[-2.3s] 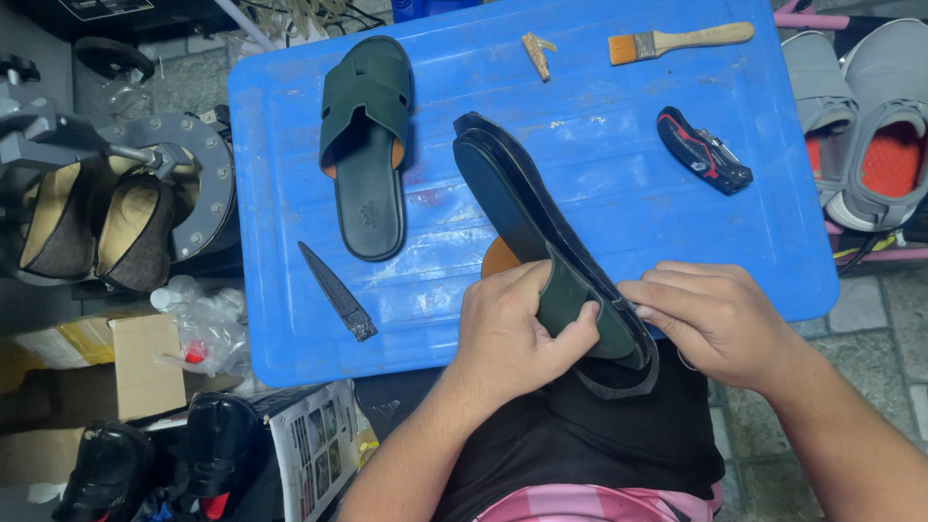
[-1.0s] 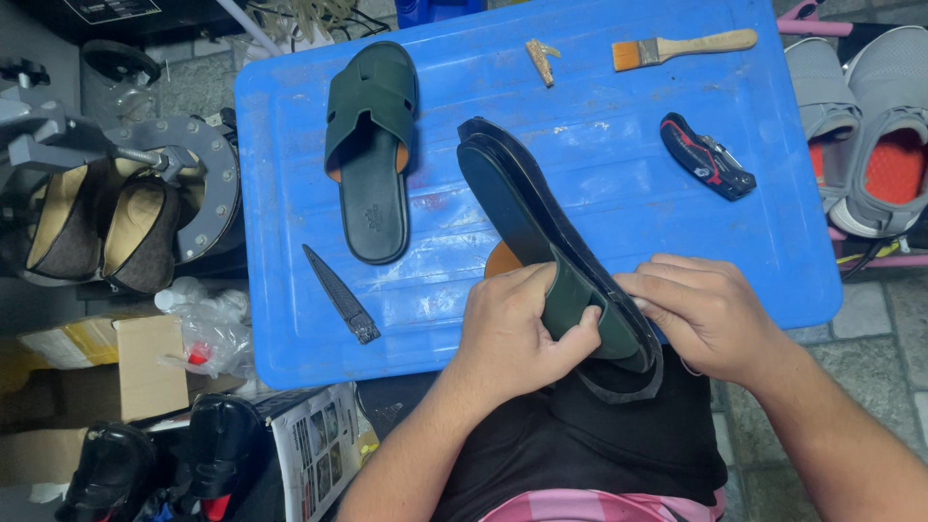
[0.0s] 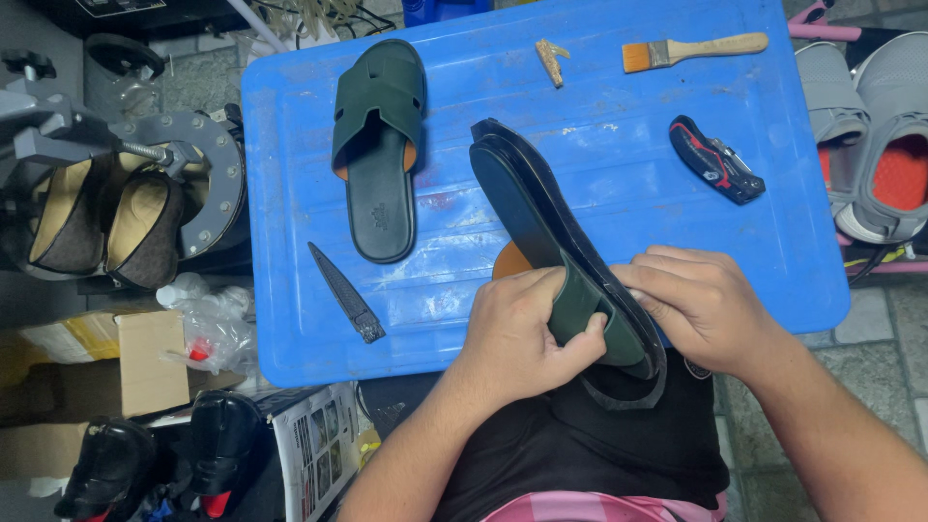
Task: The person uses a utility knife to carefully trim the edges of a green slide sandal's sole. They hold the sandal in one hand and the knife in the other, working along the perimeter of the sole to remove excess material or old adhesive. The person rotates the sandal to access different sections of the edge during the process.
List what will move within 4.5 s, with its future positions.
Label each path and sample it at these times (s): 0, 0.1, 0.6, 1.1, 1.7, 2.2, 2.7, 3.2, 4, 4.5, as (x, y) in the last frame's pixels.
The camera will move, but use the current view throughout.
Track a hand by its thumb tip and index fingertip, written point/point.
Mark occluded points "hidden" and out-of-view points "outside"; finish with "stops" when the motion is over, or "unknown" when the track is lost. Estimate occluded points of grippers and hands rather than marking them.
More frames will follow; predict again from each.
right hand: (633, 295)/(612, 272) (631, 295)/(612, 272) (627, 293)/(606, 270) (624, 294)/(602, 266) (617, 285)/(596, 262) (614, 281)/(591, 260) (608, 278)/(587, 254) (606, 273)/(583, 252) (603, 265)/(578, 246) (602, 263)/(577, 241)

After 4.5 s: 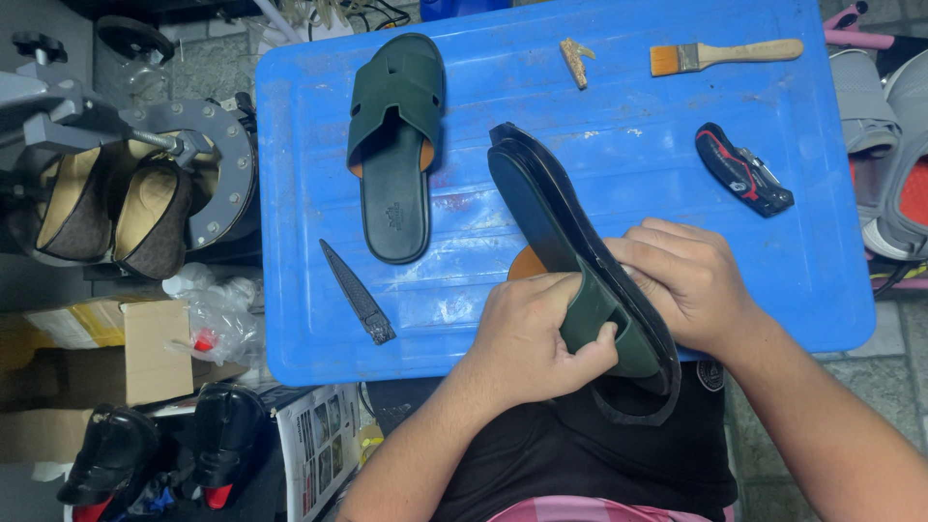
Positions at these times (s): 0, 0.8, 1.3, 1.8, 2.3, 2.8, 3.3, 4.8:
green slide sandal with oversized black sole: (584, 268) (583, 269) (583, 268) (583, 267) (592, 308) (576, 305) (581, 308) (620, 343)
left hand: (610, 334)/(603, 308) (608, 335)/(597, 316) (607, 334)/(591, 320) (606, 335)/(590, 319) (631, 363)/(601, 331) (530, 279)/(541, 271) (570, 265)/(524, 191) (593, 286)/(567, 217)
right hand: (619, 267)/(595, 244) (612, 263)/(589, 240) (614, 256)/(592, 236) (610, 248)/(588, 229) (610, 281)/(590, 264) (603, 276)/(592, 252) (610, 284)/(601, 261) (635, 322)/(624, 304)

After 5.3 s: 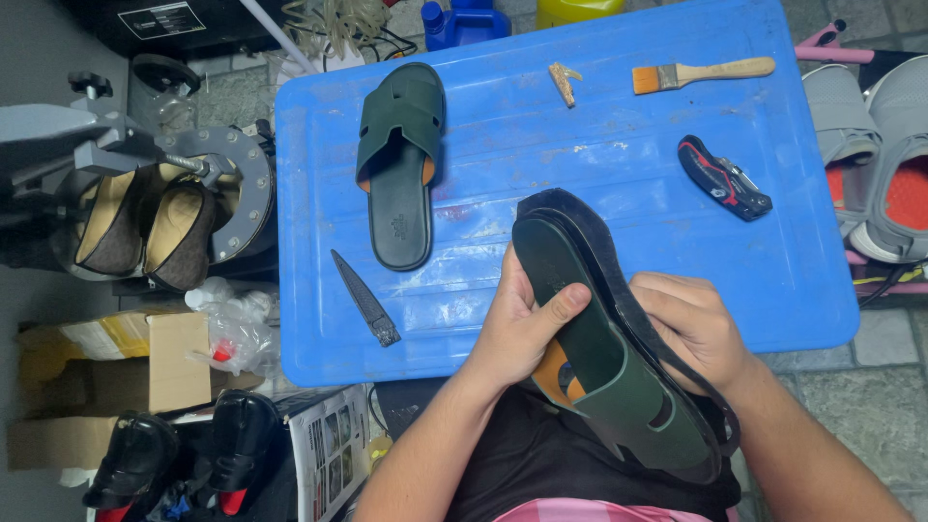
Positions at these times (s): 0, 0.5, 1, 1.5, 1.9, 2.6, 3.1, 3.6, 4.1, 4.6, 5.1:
green slide sandal with oversized black sole: (610, 342) (614, 346) (615, 347) (619, 352) (623, 359) (621, 364) (618, 368) (616, 371) (610, 374) (604, 377) (592, 379)
left hand: (584, 290)/(559, 227) (586, 294)/(561, 229) (587, 296)/(562, 230) (594, 303)/(568, 235) (600, 314)/(571, 241) (606, 324)/(578, 251) (611, 329)/(581, 261) (612, 332)/(582, 260) (611, 338)/(581, 260) (611, 343)/(581, 262) (602, 354)/(576, 274)
right hand: (625, 319)/(611, 302) (626, 317)/(615, 301) (624, 315)/(613, 298) (626, 310)/(616, 296) (631, 303)/(616, 285) (635, 302)/(619, 282) (634, 298)/(616, 274) (635, 296)/(618, 273) (634, 293)/(618, 271) (632, 291)/(617, 274) (625, 298)/(613, 285)

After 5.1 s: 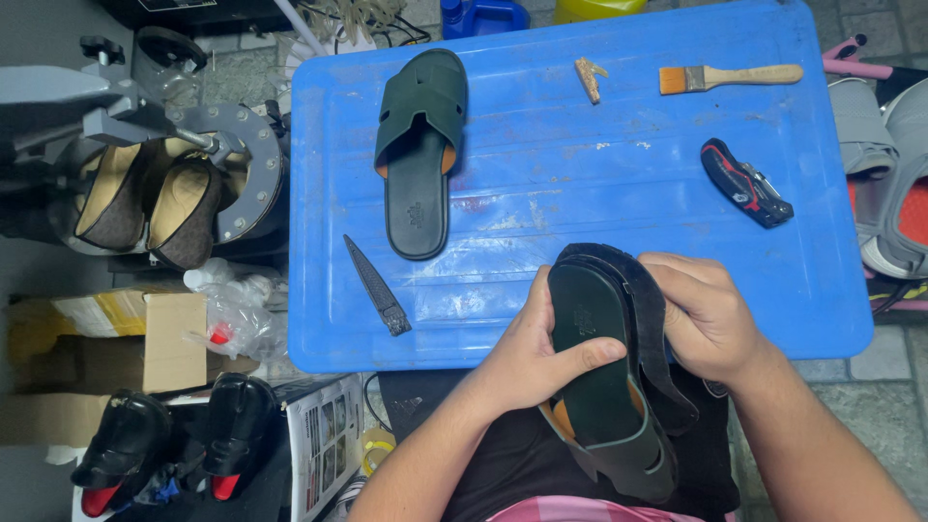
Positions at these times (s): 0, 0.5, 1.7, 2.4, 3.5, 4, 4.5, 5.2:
green slide sandal with oversized black sole: (603, 374) (593, 376) (508, 378) (462, 395) (515, 416) (517, 413) (502, 410) (520, 406)
slim metal utility knife: hidden hidden hidden hidden hidden hidden (598, 305) (581, 351)
left hand: (615, 350)/(590, 270) (612, 361)/(583, 282) (531, 359)/(507, 327) (504, 379)/(496, 339) (537, 348)/(535, 322) (530, 335)/(532, 318) (512, 326)/(520, 308) (538, 349)/(537, 321)
right hand: (639, 295)/(627, 282) (637, 302)/(622, 288) (563, 348)/(544, 327) (543, 364)/(522, 351) (582, 350)/(557, 327) (589, 346)/(561, 332) (608, 314)/(576, 304) (591, 357)/(576, 336)

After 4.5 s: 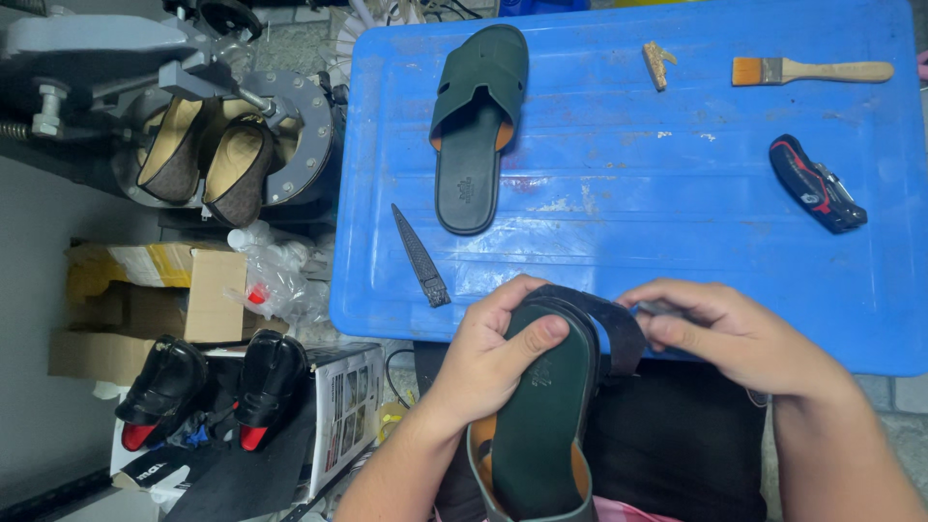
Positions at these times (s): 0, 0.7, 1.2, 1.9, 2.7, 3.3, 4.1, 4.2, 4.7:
green slide sandal with oversized black sole: (542, 407) (561, 405) (566, 407) (567, 406) (566, 405) (561, 407) (553, 406) (551, 405) (537, 402)
slim metal utility knife: (648, 310) (630, 356) (627, 356) (633, 358) (633, 361) (633, 366) (626, 367) (623, 364) (606, 356)
left hand: (561, 323)/(569, 305) (587, 350)/(586, 321) (590, 353)/(589, 322) (601, 364)/(596, 330) (607, 380)/(602, 339) (609, 392)/(607, 347) (605, 397)/(599, 354) (601, 395)/(597, 352) (573, 385)/(566, 344)
right hand: (660, 320)/(623, 306) (640, 364)/(626, 340) (638, 364)/(623, 342) (641, 367)/(628, 348) (643, 369)/(627, 352) (643, 372)/(628, 355) (638, 374)/(618, 355) (632, 371)/(615, 353) (614, 363)/(599, 351)

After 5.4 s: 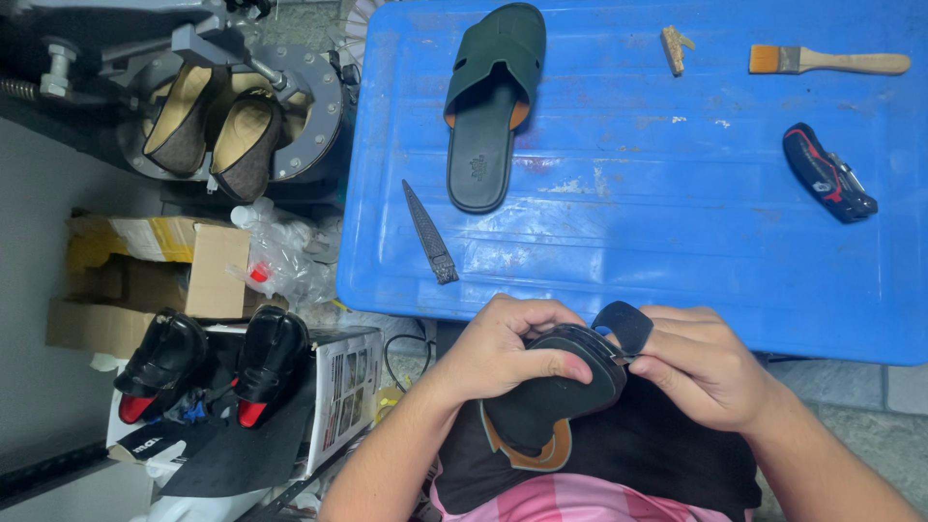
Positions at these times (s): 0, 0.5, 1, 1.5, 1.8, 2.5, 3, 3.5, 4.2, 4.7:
green slide sandal with oversized black sole: (551, 391) (554, 394) (559, 398) (559, 399) (561, 401) (562, 401) (553, 382) (531, 359) (538, 358) (544, 362)
slim metal utility knife: (621, 358) (628, 364) (632, 367) (635, 368) (636, 369) (636, 372) (629, 351) (601, 341) (607, 346) (611, 349)
left hand: (583, 373)/(589, 343) (588, 380)/(594, 347) (595, 385)/(600, 351) (597, 388)/(602, 352) (600, 391)/(605, 356) (601, 397)/(608, 359) (589, 386)/(601, 342) (567, 351)/(566, 319) (578, 360)/(574, 330) (581, 368)/(577, 335)
right hand: (633, 363)/(616, 349) (639, 367)/(624, 357) (642, 369)/(625, 358) (644, 368)/(624, 354) (642, 368)/(623, 356) (644, 371)/(624, 358) (635, 355)/(618, 340) (609, 342)/(592, 324) (613, 346)/(592, 328) (619, 350)/(600, 340)

